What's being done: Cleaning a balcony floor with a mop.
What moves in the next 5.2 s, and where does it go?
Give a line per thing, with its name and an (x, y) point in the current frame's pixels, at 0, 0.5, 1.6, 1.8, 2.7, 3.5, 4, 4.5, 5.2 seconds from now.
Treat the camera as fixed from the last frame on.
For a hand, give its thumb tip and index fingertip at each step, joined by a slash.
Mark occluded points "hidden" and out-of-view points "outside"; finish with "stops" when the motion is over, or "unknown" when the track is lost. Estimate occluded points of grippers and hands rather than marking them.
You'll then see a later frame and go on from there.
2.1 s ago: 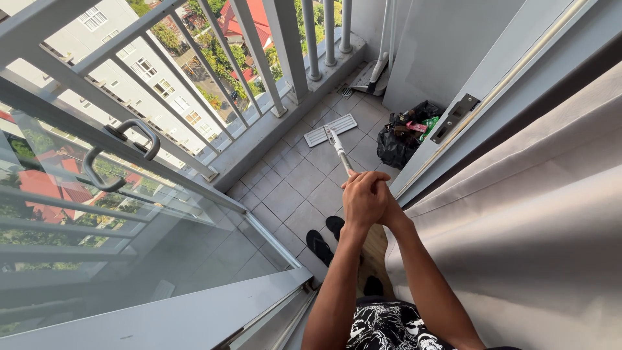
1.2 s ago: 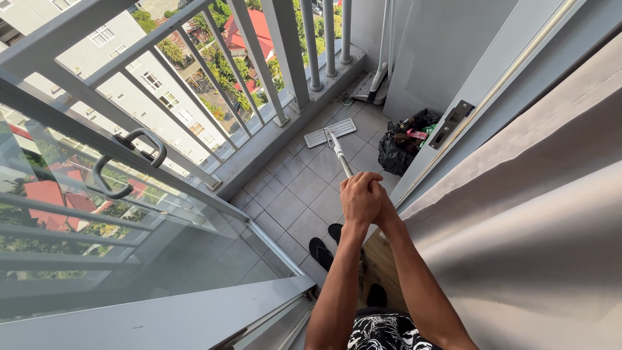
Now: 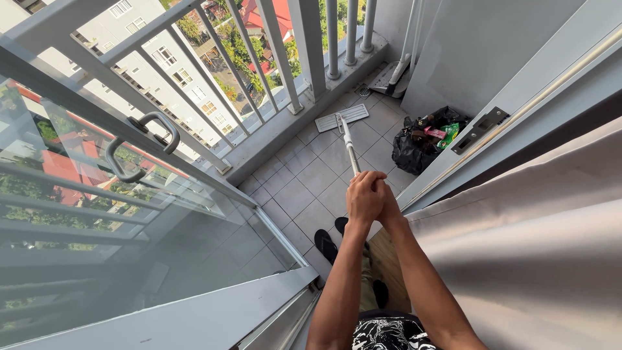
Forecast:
white flat mop: (349, 142) (350, 163) (341, 136) (339, 138) (349, 147) (350, 173) (351, 157) (346, 142) (351, 164)
left hand: (379, 179)/(383, 176) (401, 188)/(410, 182) (371, 161)/(374, 159) (373, 170)/(375, 167) (386, 183)/(391, 179) (410, 207)/(413, 200) (392, 180)/(395, 175) (375, 175)/(378, 172) (398, 183)/(402, 176)
right hand: (353, 196)/(358, 179) (369, 210)/(380, 189) (348, 180)/(355, 171) (349, 185)/(356, 179) (355, 201)/(360, 188) (371, 233)/(380, 206) (358, 204)/(367, 190) (356, 187)/(364, 178) (364, 201)/(375, 190)

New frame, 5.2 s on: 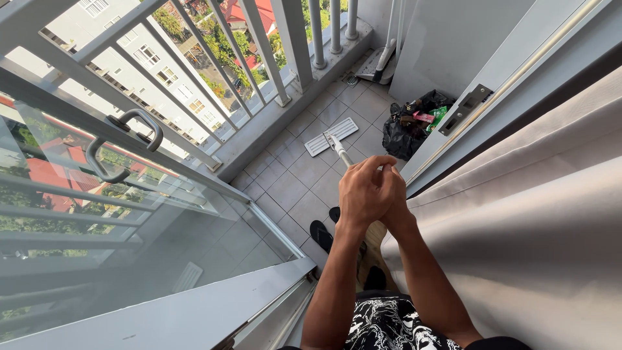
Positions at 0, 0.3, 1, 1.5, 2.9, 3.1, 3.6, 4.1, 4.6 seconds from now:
white flat mop: (341, 152) (338, 142) (338, 141) (344, 156) (343, 156) (343, 148) (338, 134) (340, 152) (345, 143)
left hand: (388, 169)/(393, 161) (379, 169)/(384, 163) (378, 170)/(381, 166) (389, 176)/(393, 168) (394, 195)/(400, 182) (381, 179)/(387, 174) (365, 180)/(370, 172) (371, 176)/(379, 170) (371, 177)/(382, 174)
right hand: (357, 188)/(368, 177) (357, 181)/(366, 174) (352, 182)/(361, 171) (352, 188)/(362, 176) (360, 181)/(349, 173) (348, 182)/(346, 172) (359, 166)/(345, 168) (350, 179)/(355, 173) (354, 176)/(359, 172)

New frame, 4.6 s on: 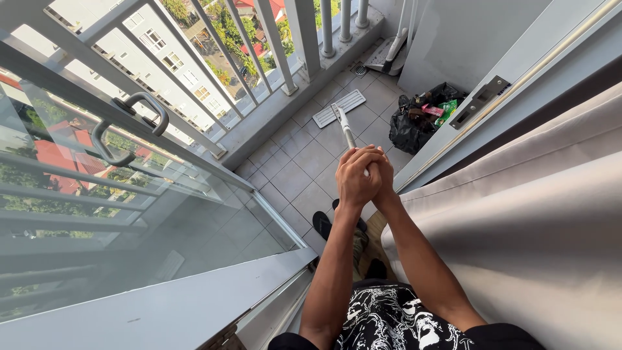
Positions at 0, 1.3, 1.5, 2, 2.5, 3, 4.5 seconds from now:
white flat mop: (346, 127) (359, 125) (355, 115) (348, 93) (353, 121) (343, 99) (306, 122)
left hand: (371, 161)/(382, 158) (397, 152)/(406, 151) (386, 148)/(395, 149) (374, 145)/(380, 141) (387, 144)/(397, 142) (371, 138)/(381, 137) (323, 136)/(331, 120)
right hand: (355, 161)/(359, 157) (371, 162)/(381, 156) (366, 156)/(370, 152) (357, 150)/(357, 147) (363, 166)/(370, 157) (353, 139)/(349, 134) (328, 166)/(331, 157)

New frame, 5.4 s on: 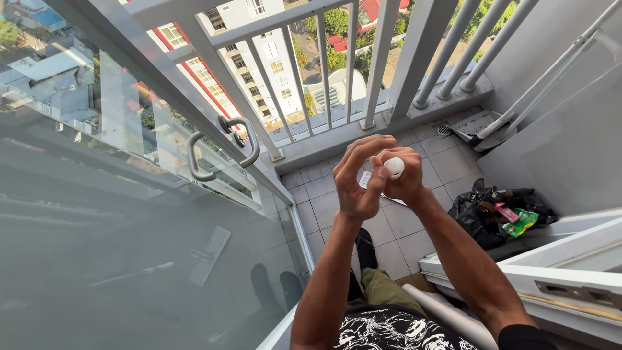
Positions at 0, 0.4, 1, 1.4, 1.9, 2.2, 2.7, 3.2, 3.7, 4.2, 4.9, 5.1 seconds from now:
white flat mop: (387, 171) (361, 110) (319, 103) (316, 101) (364, 78) (386, 75) (371, 75) (372, 69) (397, 51) (437, 17) (469, 11) (482, 8)
left hand: (381, 168)/(386, 143) (377, 144)/(372, 107) (335, 118)/(329, 125) (333, 123)/(334, 121) (367, 110)/(374, 98) (385, 106)/(385, 100) (386, 106)/(392, 102) (392, 112)/(396, 104) (423, 92)/(423, 87) (447, 74)/(447, 70) (472, 51)/(471, 48) (477, 49)/(475, 47)
right hand: (370, 168)/(378, 171) (365, 74)/(368, 90) (325, 52)/(327, 60) (327, 46)/(322, 65) outside/(382, 21) (451, 1)/(430, 19) (451, 5)/(422, 25) outside/(428, 22) outside outside outside outside

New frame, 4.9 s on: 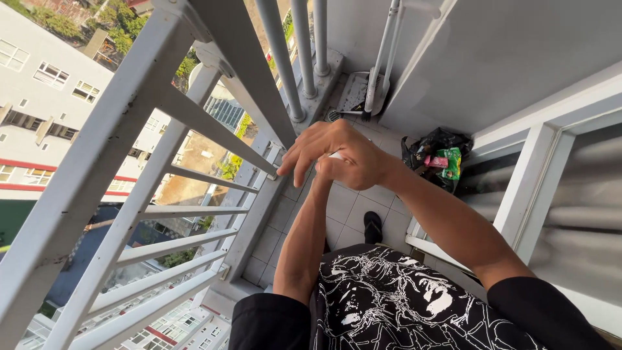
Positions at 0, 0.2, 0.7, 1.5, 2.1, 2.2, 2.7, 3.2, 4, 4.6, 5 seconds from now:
white flat mop: (336, 157) (349, 139) (345, 139) (358, 120) (376, 155) (334, 159) (362, 175) (281, 220) (199, 308) (262, 215) (298, 165)
left hand: (362, 152)/(358, 144) (365, 143)/(361, 135) (377, 142)/(368, 144) (383, 150)/(380, 147) (386, 150)/(382, 145) (385, 150)/(380, 145) (379, 171)/(380, 171) (305, 205)/(301, 211) (246, 254)/(246, 254) (297, 184)/(297, 171) (332, 143)/(331, 130)
right hand: (328, 173)/(304, 188) (340, 149)/(311, 154) (389, 113)/(363, 95) (343, 155)/(334, 172) (370, 142)/(348, 155) (378, 143)/(353, 155) (386, 150)/(358, 162) (269, 207)/(257, 225) (176, 302)/(171, 321) (269, 150)/(259, 185) (339, 82)/(319, 108)

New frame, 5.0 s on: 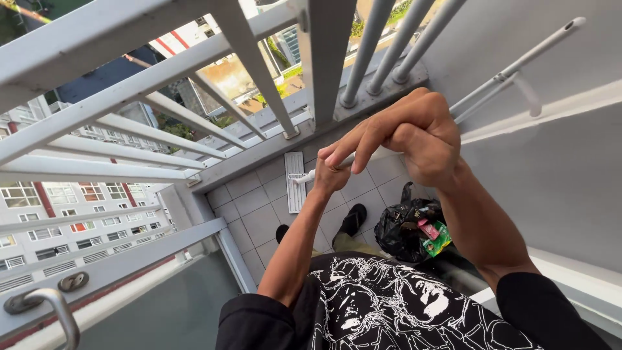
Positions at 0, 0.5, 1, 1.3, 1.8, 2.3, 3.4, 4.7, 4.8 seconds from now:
white flat mop: (309, 177) (377, 122) (364, 143) (361, 148) (399, 125) (423, 148) (377, 123) (230, 220) (212, 224)
left hand: (352, 160)/(357, 148) (383, 132)/(384, 130) (378, 118)/(378, 124) (382, 116)/(378, 99) (407, 136)/(401, 132) (420, 154)/(407, 160) (419, 132)/(418, 128) (259, 186)/(254, 205) (243, 192)/(239, 209)
right hand: (404, 147)/(367, 160) (419, 83)/(386, 103) (381, 70)/(355, 87) (352, 76)/(324, 89) (435, 66)/(439, 108) (526, 77)/(466, 109) (429, 109)/(410, 130) (207, 221)/(216, 225) (177, 232)/(193, 239)

